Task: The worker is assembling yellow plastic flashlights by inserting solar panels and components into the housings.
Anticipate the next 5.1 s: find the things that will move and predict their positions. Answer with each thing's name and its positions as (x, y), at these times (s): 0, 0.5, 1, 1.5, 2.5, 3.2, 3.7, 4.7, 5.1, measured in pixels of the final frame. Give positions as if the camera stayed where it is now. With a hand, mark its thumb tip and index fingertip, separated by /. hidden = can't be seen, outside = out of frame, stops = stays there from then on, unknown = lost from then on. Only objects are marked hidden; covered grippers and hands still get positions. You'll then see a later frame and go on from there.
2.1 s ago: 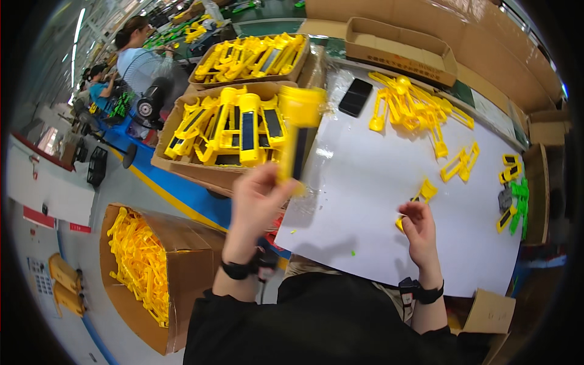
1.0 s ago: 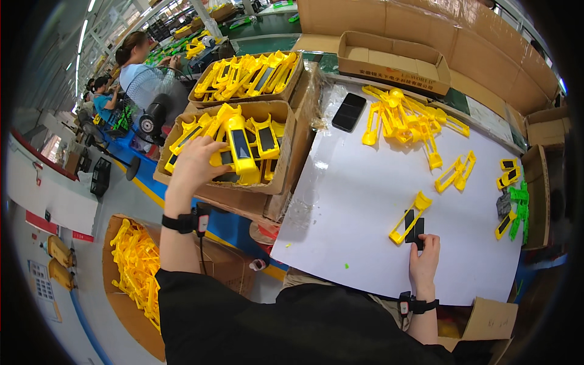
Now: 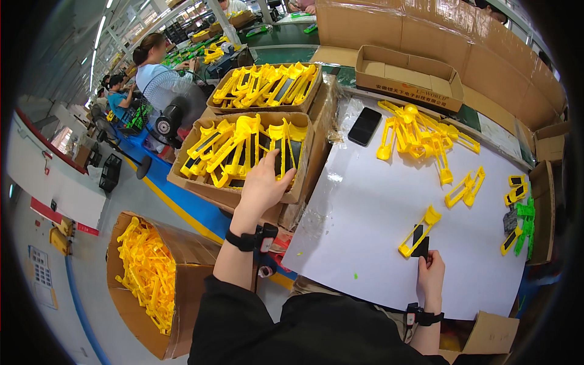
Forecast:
yellow flashlight housing: (420, 232) (420, 232) (420, 231) (419, 244) (415, 240) (415, 242) (413, 245) stops
black solar panel: (423, 246) (426, 249) (420, 246) (411, 253) (408, 251) (410, 250) (408, 253) stops
left hand: (292, 171)/(274, 151) (403, 232)/(402, 213) (418, 228)/(411, 234) (415, 249)/(415, 252) (418, 234)/(416, 241) (416, 235)/(416, 239) (411, 235)/(415, 242) (411, 240)/(414, 244) (414, 239)/(414, 248)
right hand: (423, 257)/(426, 257) (424, 252)/(422, 254) (421, 253)/(419, 249) (423, 248)/(431, 241) (413, 253)/(412, 253) (407, 256)/(413, 253) (405, 259)/(412, 258) (404, 265)/(412, 263) (406, 265)/(406, 261)

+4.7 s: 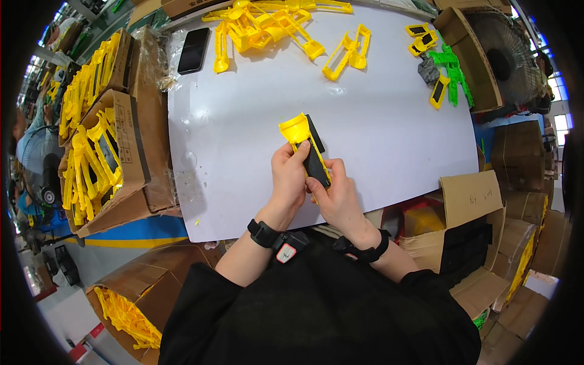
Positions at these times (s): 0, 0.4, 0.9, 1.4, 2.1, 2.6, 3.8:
yellow flashlight housing: (307, 155) (307, 154) (306, 155) (303, 158) (306, 152) (299, 165) (320, 143)
black solar panel: (312, 164) (312, 161) (309, 161) (306, 163) (306, 160) (301, 173) (317, 151)
left hand: (305, 142)/(313, 144) (307, 140)/(314, 149) (303, 140)/(313, 151) (304, 142)/(309, 149) (317, 188)/(314, 169) (316, 201)/(311, 174) (301, 182)/(311, 180)
right hand: (309, 177)/(320, 168) (315, 172)/(314, 168) (311, 175)/(311, 173) (310, 172)/(300, 172) (316, 172)/(308, 175) (317, 182)/(311, 184) (316, 179)/(320, 160)

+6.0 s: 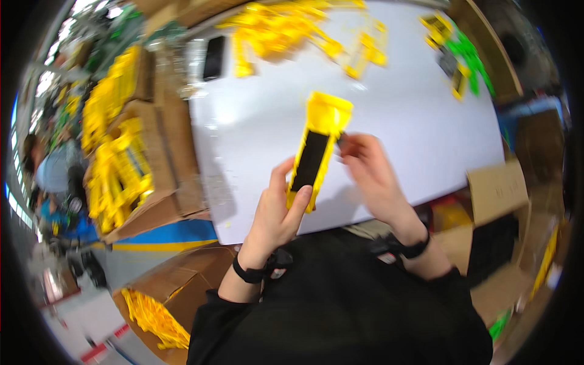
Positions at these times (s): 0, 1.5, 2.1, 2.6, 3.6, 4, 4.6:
black solar panel: (342, 141) (365, 109) (361, 166) (388, 167) (369, 170) (364, 173) (359, 176)
yellow flashlight housing: (242, 55) (263, 84) (338, 165) (374, 172) (364, 162) (361, 170) (356, 171)
left hand: (308, 195)/(294, 161) (266, 95)/(261, 87) (322, 159)/(330, 150) (377, 161)/(349, 135) (362, 161)/(357, 145) (364, 163)/(364, 154) (358, 161)/(361, 157)
right hand: (344, 162)/(345, 140) (365, 118)/(362, 118) (354, 168)/(355, 157) (392, 164)/(391, 164) (372, 173)/(380, 173) (362, 177)/(367, 158) (358, 186)/(359, 177)

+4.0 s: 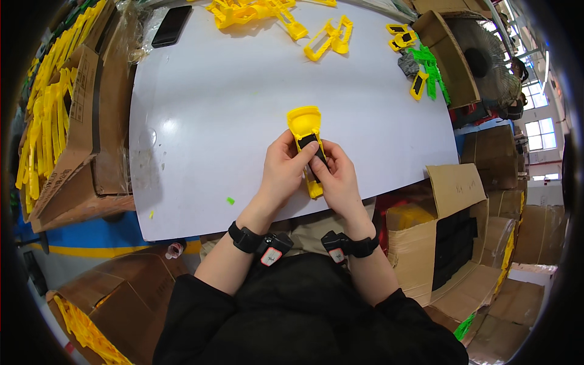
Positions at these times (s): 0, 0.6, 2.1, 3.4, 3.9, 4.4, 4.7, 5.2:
black solar panel: (313, 157) (307, 160) (315, 175) (317, 180) (315, 173) stops
yellow flashlight housing: (310, 151) (304, 153) (313, 167) (318, 174) (317, 165) (322, 164) (324, 167) (325, 168)
left hand: (313, 143)/(313, 134) (306, 141)/(310, 138) (312, 155)/(321, 164) (314, 157)/(320, 160) (314, 150)/(314, 161) (318, 148)/(319, 162) stops
right hand: (310, 161)/(314, 143) (306, 171)/(305, 163) (311, 185)/(324, 154) (317, 193)/(324, 165) (316, 189)/(318, 178) (318, 189)/(322, 180) (318, 191)/(324, 177) (315, 194)/(320, 179)

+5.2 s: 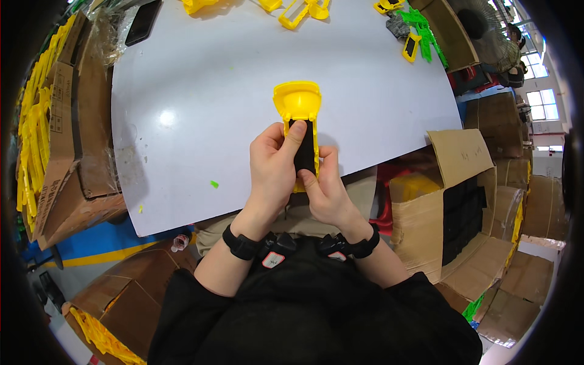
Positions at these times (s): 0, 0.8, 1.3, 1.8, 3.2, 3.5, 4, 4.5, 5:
black solar panel: (303, 148) (303, 141) (306, 134) (312, 134) (297, 143) (297, 145) (294, 145) (302, 141) (296, 138)
yellow flashlight housing: (301, 137) (301, 131) (306, 126) (316, 127) (293, 128) (293, 133) (289, 133) (298, 127) (293, 128)
left hand: (298, 120)/(303, 136) (299, 120)/(299, 132) (312, 153)/(300, 127) (292, 167)/(291, 147) (279, 112)/(298, 117) (288, 112)/(295, 146) (281, 109)/(293, 144) (293, 111)/(301, 135) (303, 143)/(300, 128)
right hand: (303, 168)/(307, 152) (304, 160)/(308, 147) (311, 150)/(309, 136) (303, 152)/(305, 138) (299, 164)/(300, 148) (298, 169)/(302, 159) (296, 171)/(303, 157) (297, 161)/(308, 153) (308, 180)/(305, 151)

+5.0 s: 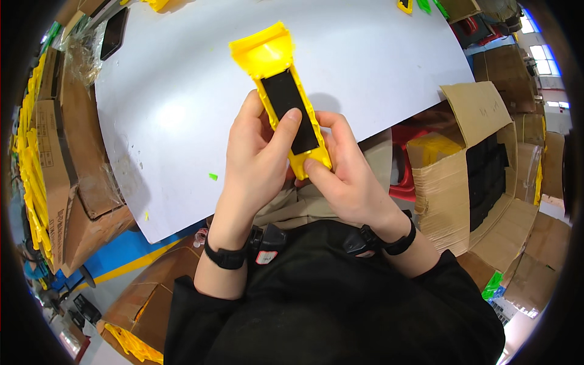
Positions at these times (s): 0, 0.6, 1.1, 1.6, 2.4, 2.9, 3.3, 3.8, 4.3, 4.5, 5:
black solar panel: (289, 111) (296, 115) (298, 106) (292, 119) (297, 125) (308, 116) (312, 127) (306, 129) (307, 135) (310, 131) (293, 140)
yellow flashlight housing: (284, 100) (288, 102) (296, 96) (292, 109) (299, 114) (310, 104) (315, 116) (312, 110) (315, 114) (313, 116) (294, 124)
left hand: (298, 116)/(292, 99) (307, 149)/(293, 124) (299, 146)/(303, 119) (261, 129)/(298, 121) (267, 135)/(312, 137) (294, 166)/(300, 139) (310, 197)/(299, 145) (279, 191)/(288, 155) (271, 192)/(281, 156) (306, 206)/(294, 152) (323, 188)/(292, 139)
right hand: (311, 157)/(303, 124) (317, 146)/(312, 130) (308, 128)/(314, 119) (301, 98)/(303, 92) (298, 99)/(299, 104) (308, 118)/(310, 97) (313, 131)/(309, 110) (307, 189)/(309, 114) (303, 197)/(312, 131) (312, 168)/(314, 112) (293, 124)/(290, 112)

